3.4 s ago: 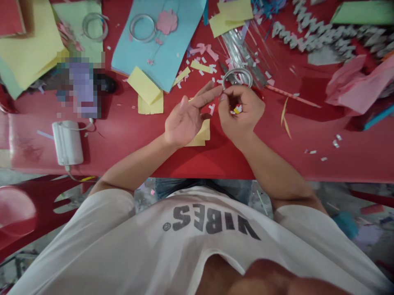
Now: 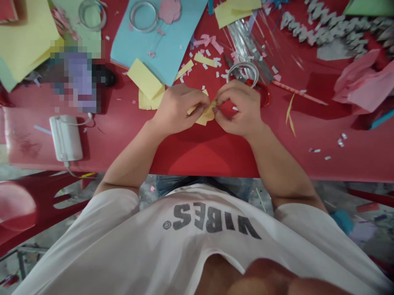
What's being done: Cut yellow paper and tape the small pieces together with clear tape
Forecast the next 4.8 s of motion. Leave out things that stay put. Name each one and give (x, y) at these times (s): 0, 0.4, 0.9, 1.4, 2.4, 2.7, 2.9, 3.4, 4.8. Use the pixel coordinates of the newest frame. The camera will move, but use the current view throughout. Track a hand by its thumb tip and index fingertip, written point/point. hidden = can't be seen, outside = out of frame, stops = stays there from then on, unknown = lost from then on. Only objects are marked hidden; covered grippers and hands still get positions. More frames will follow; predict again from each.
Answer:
overlapping yellow paper pieces: (204, 111) (202, 114) (201, 116) (204, 109) (203, 100) (205, 99) (203, 96) (208, 108) (202, 123)
right hand: (214, 112)/(218, 109) (210, 112)/(213, 113) (213, 110)/(214, 108) (213, 107)/(213, 103) (226, 91)/(224, 88) (226, 94)/(224, 96) (223, 96)/(222, 97) (218, 99)/(217, 94) (236, 81)/(234, 77)

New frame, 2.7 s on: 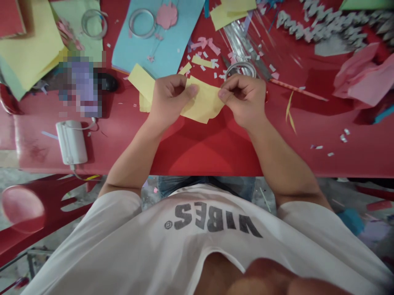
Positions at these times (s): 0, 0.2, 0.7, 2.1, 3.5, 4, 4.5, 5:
overlapping yellow paper pieces: (202, 100) (200, 97) (205, 108) (201, 123) stops
thin roll of clear tape: hidden hidden hidden (239, 79) (223, 86) (226, 87) (227, 87) (222, 91)
right hand: (223, 94)/(222, 96) (221, 96)/(220, 97) (215, 100)/(215, 94) (232, 81)/(231, 77) (215, 102)/(216, 105) (213, 101)/(217, 107) (213, 103)/(218, 107) (210, 107)/(216, 113)

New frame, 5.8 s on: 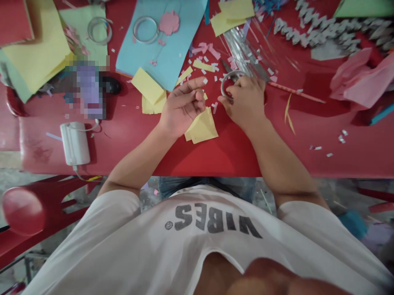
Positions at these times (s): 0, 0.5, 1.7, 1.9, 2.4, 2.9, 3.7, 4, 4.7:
left hand: (195, 84)/(205, 88) (212, 105)/(221, 96) (214, 109)/(220, 99) (217, 109)/(221, 97) (217, 109)/(223, 95) (214, 107)/(219, 95) (190, 85)/(208, 83) (194, 88)/(212, 90) (198, 85)/(214, 94)
right hand: (216, 92)/(228, 96) (223, 107)/(233, 106) (224, 103)/(232, 111) (228, 104)/(234, 111) (227, 104)/(233, 103) (225, 101)/(226, 100) (229, 84)/(231, 82) (221, 94)/(222, 91) (220, 95)/(219, 95)

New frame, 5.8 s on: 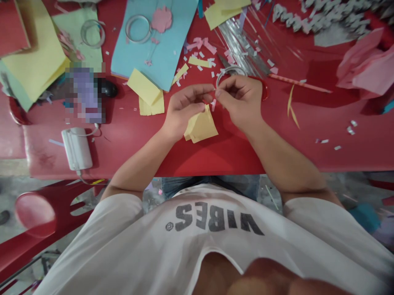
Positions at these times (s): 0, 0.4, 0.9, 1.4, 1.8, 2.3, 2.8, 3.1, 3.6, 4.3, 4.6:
left hand: (207, 100)/(212, 89) (195, 89)/(210, 92) (195, 94)/(211, 97) (197, 107)/(207, 99) (201, 102)/(212, 96) (210, 106)/(215, 88) (211, 102)/(212, 103) (211, 102)/(210, 103) (210, 103)/(202, 103) (207, 119)/(200, 104) (91, 76)/(72, 59)
right hand: (214, 87)/(217, 95) (216, 94)/(213, 90) (213, 99)/(214, 101) (208, 105)/(216, 97) (214, 94)/(214, 95) (220, 94)/(222, 95) (211, 98)/(214, 103) (210, 101)/(212, 104) (208, 105)/(208, 106) (217, 86)/(218, 89) (217, 87)/(216, 92)

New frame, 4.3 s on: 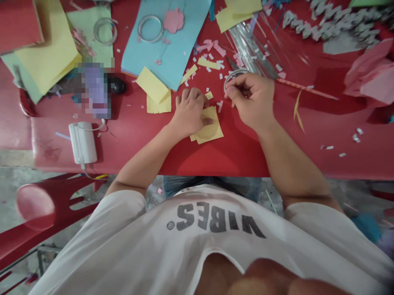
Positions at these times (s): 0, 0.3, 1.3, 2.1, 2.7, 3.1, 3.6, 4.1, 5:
left hand: (213, 120)/(208, 105) (102, 71)/(86, 54) (203, 118)/(198, 93) (209, 126)/(207, 105) (208, 125)/(208, 106) (209, 124)/(208, 108) (209, 123)/(208, 105) (209, 122)/(208, 99) (210, 114)/(208, 114)
right hand: (228, 86)/(228, 90) (227, 88)/(224, 93) (229, 86)/(227, 92) (216, 105)/(219, 107) (216, 100)/(220, 104) (219, 102)/(223, 107) (216, 101)/(221, 107) (214, 106)/(216, 114) (217, 98)/(222, 100)

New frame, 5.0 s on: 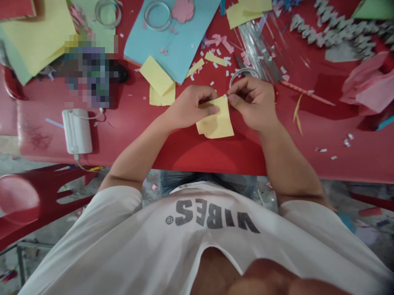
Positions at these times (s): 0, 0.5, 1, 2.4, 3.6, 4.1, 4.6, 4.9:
left hand: (217, 110)/(214, 109) (216, 102)/(212, 106) (215, 101)/(212, 108) (219, 97)/(211, 107) (216, 104)/(211, 112) (223, 103)/(220, 108) (222, 103)/(217, 108) (221, 105)/(218, 110)
right hand: (227, 93)/(229, 96) (229, 95)/(224, 92) (222, 100)/(221, 93) (223, 102)/(219, 96) (225, 107)/(219, 99) (223, 104)/(223, 105) (228, 102)/(228, 104) (224, 100)/(227, 105)

